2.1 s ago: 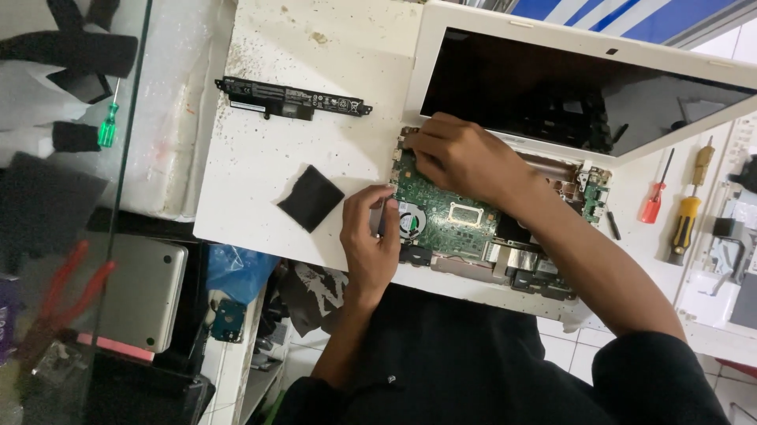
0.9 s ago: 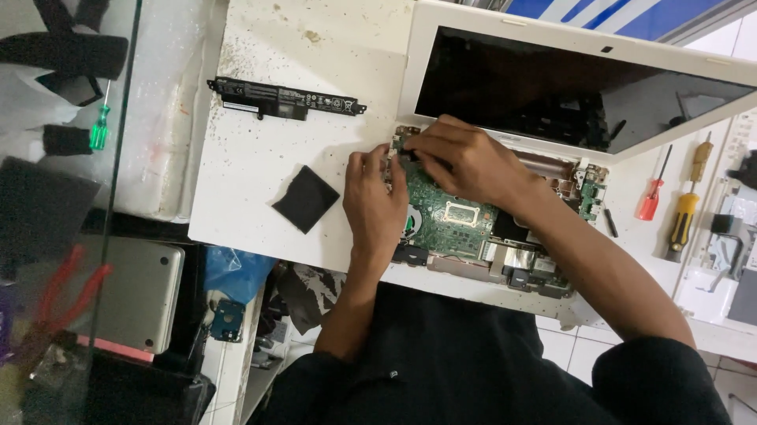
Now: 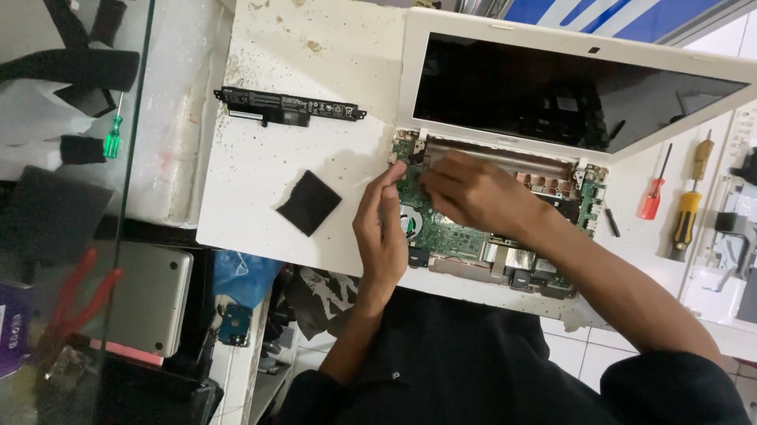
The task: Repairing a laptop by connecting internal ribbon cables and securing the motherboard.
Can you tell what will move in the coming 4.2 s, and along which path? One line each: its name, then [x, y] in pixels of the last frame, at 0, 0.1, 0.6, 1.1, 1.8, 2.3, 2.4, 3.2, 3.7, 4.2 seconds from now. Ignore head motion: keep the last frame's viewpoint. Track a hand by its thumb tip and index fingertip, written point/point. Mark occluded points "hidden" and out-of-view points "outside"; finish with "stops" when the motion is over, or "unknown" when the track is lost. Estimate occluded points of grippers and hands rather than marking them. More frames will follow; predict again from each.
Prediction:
small black foam piece: [422, 189] [422, 209] [447, 222] [426, 248] [454, 246] [466, 257] [475, 225] [472, 264] [508, 206] [491, 240]
left hand: [390, 190]/[400, 163] [387, 195]/[400, 166] [377, 206]/[390, 180] [378, 204]/[388, 181] [396, 207]/[405, 181] [452, 229]/[460, 200] [461, 236]/[471, 204] [466, 226]/[478, 197] stops
right hand: [425, 193]/[429, 189] [420, 220]/[421, 218] [440, 232]/[435, 228] [431, 255]/[430, 253] [457, 253]/[450, 243] [469, 266]/[464, 262] [477, 240]/[475, 229] [476, 272]/[483, 275] [505, 217]/[507, 213] [486, 250]/[488, 245]

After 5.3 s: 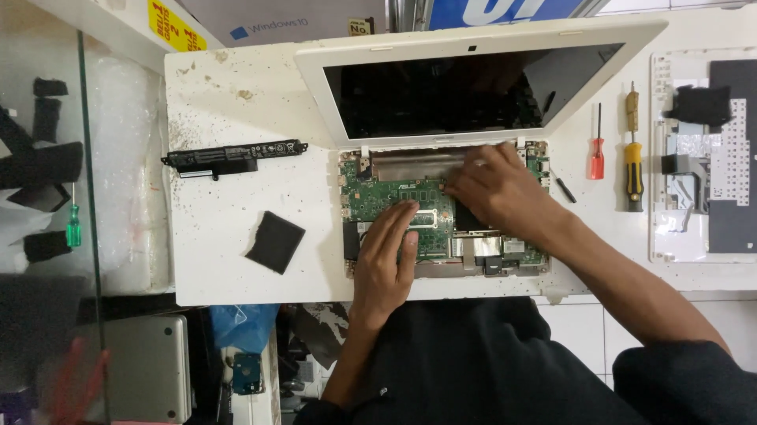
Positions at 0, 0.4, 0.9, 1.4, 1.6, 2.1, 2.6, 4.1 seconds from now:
small black foam piece: [450, 185] [439, 190] [423, 200] [426, 181] [431, 178] [410, 205] [376, 190] [493, 168]
left hand: [413, 235]/[416, 204] [412, 236]/[416, 205] [409, 236]/[413, 206] [405, 235]/[409, 205] [405, 233]/[409, 204] [371, 232]/[379, 208] [356, 253]/[364, 234] [420, 230]/[433, 216]
right hand: [444, 192]/[453, 189] [437, 189]/[443, 183] [418, 208]/[425, 205] [424, 189]/[429, 182] [429, 185]/[434, 178] [410, 213]/[412, 206] [376, 196]/[379, 192] [496, 169]/[494, 161]

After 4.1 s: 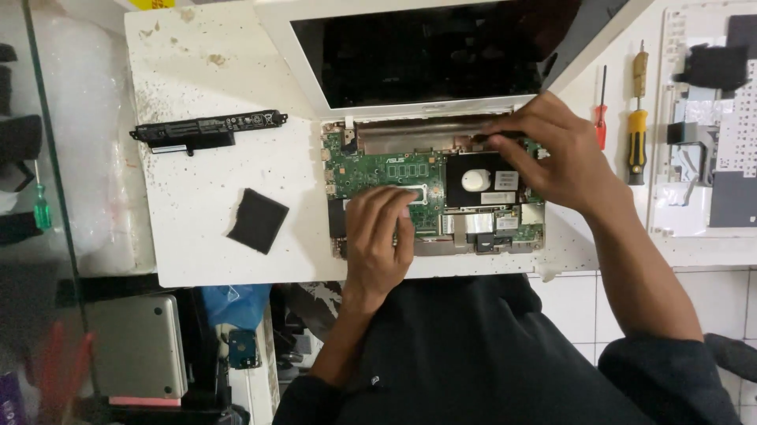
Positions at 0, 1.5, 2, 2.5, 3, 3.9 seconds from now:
small black foam piece: [483, 139] [483, 179] [537, 190] [537, 164] [544, 215] [484, 217]
black hard drive cover flap: [483, 181] [444, 183] stops
left hand: [403, 208]/[417, 193] [459, 193]/[437, 167] [462, 195]/[433, 166] [463, 194]/[437, 166] [461, 195]/[439, 170] [454, 193]/[433, 167]
right hand: [486, 141]/[484, 132] [498, 194]/[494, 192] [542, 199]/[535, 191] [545, 174]/[536, 154] [542, 215]/[546, 212] [488, 217]/[488, 219]

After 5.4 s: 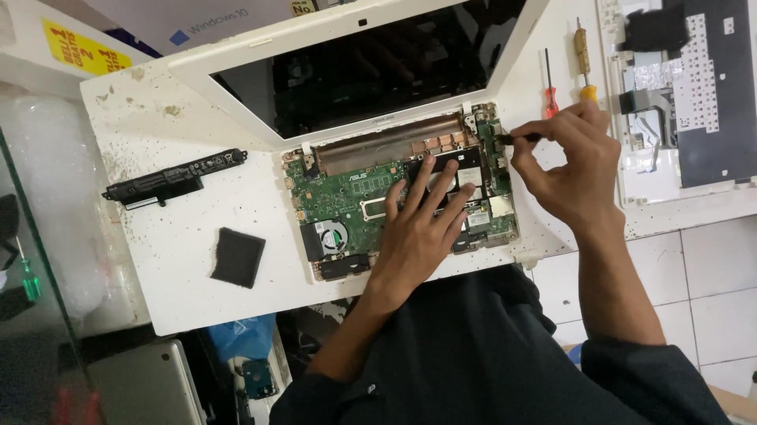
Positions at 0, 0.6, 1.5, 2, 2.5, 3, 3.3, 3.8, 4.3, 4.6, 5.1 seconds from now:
small black foam piece: [506, 139] [506, 196] [523, 229] [527, 199] [519, 188] [543, 178] [531, 180] [540, 178] stops
left hand: [467, 213]/[473, 188] [457, 208]/[473, 186] [467, 218]/[491, 205] [485, 213]/[496, 203] [487, 204]/[495, 188] [484, 205]/[495, 184] [482, 203]/[494, 182] [481, 204]/[492, 188] stops
right hand: [521, 136]/[517, 133] [503, 196]/[502, 198] [506, 233]/[512, 234] [521, 198]/[515, 199] [520, 185]/[516, 191] [534, 174]/[527, 180] [525, 176]/[518, 182] [531, 171]/[524, 178] [526, 171]/[523, 174] [520, 169]/[519, 174] [526, 167]/[523, 170]

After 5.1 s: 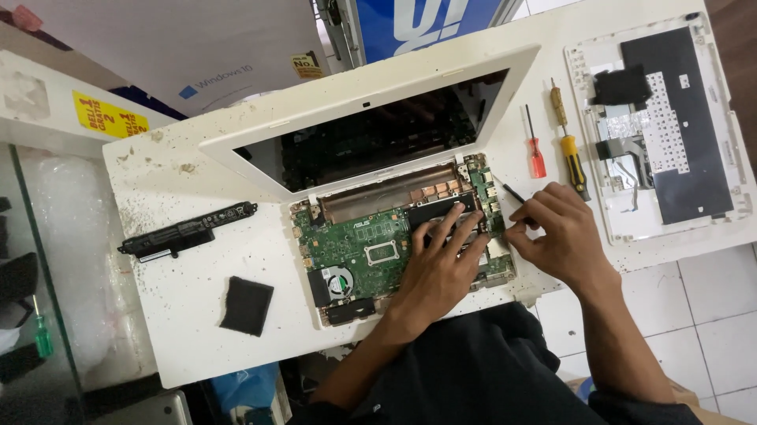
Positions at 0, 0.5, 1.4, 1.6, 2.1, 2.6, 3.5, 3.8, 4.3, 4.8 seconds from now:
small black foam piece: [525, 223] [511, 227] [505, 226] [507, 223] [516, 226] [507, 228] [518, 211] [506, 214] [505, 213] [519, 193]
right hand: [515, 217]/[513, 221] [504, 222]/[505, 225] [497, 227]/[498, 227] [505, 220]/[506, 220] [505, 223]/[509, 226] [502, 226]/[503, 228] [510, 214]/[507, 214] [496, 223]/[495, 220] [496, 219]/[494, 218] [514, 197]/[509, 189]

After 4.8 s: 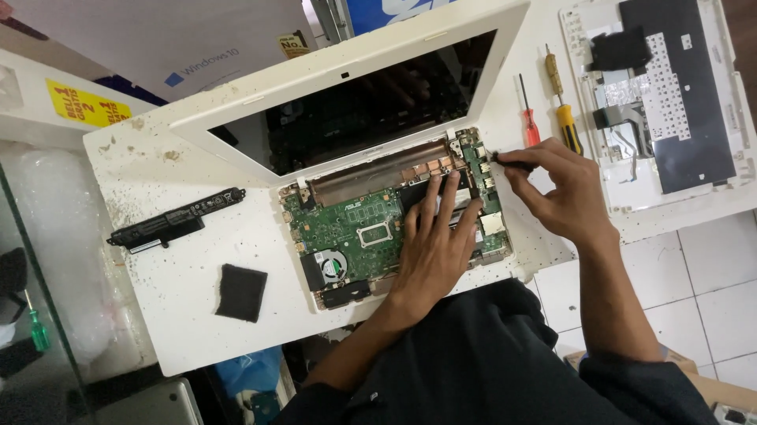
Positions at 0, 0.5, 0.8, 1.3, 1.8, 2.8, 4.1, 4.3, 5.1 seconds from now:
small black foam piece: [511, 163] [502, 179] [499, 175] [511, 163] [514, 166] [480, 184] [493, 147] [476, 148] [472, 133]
right hand: [507, 168]/[501, 159] [495, 179]/[491, 171] [489, 183]/[485, 174] [495, 166]/[496, 160] [501, 165]/[502, 163] [481, 182]/[475, 178] [488, 149]/[486, 142] [473, 152]/[469, 145] [469, 134]/[472, 131]

